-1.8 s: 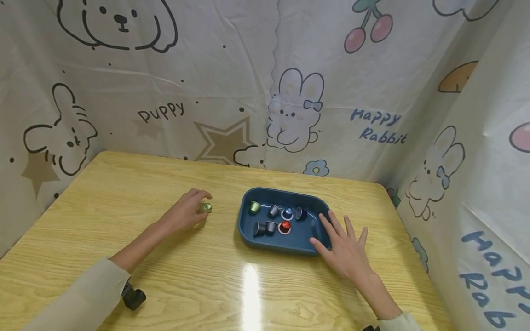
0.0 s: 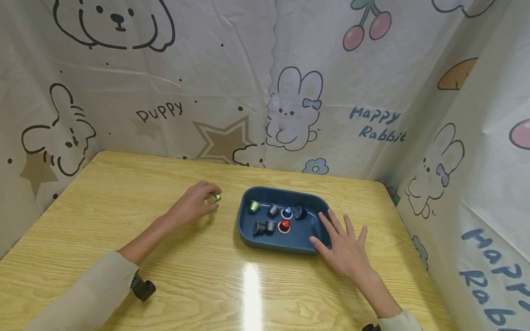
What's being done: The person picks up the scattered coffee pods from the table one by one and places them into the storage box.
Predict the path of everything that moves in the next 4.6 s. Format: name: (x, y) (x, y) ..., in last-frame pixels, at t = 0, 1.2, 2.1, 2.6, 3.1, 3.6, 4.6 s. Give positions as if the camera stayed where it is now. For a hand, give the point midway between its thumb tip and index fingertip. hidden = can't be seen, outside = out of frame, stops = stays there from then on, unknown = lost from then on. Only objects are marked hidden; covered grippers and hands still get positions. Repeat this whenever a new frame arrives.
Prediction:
green coffee pod: (214, 198) (251, 194) (280, 206) (293, 214) (301, 218) (302, 222) (301, 226)
left hand: (220, 199) (257, 196) (284, 208) (298, 215) (304, 221) (305, 224) (304, 229)

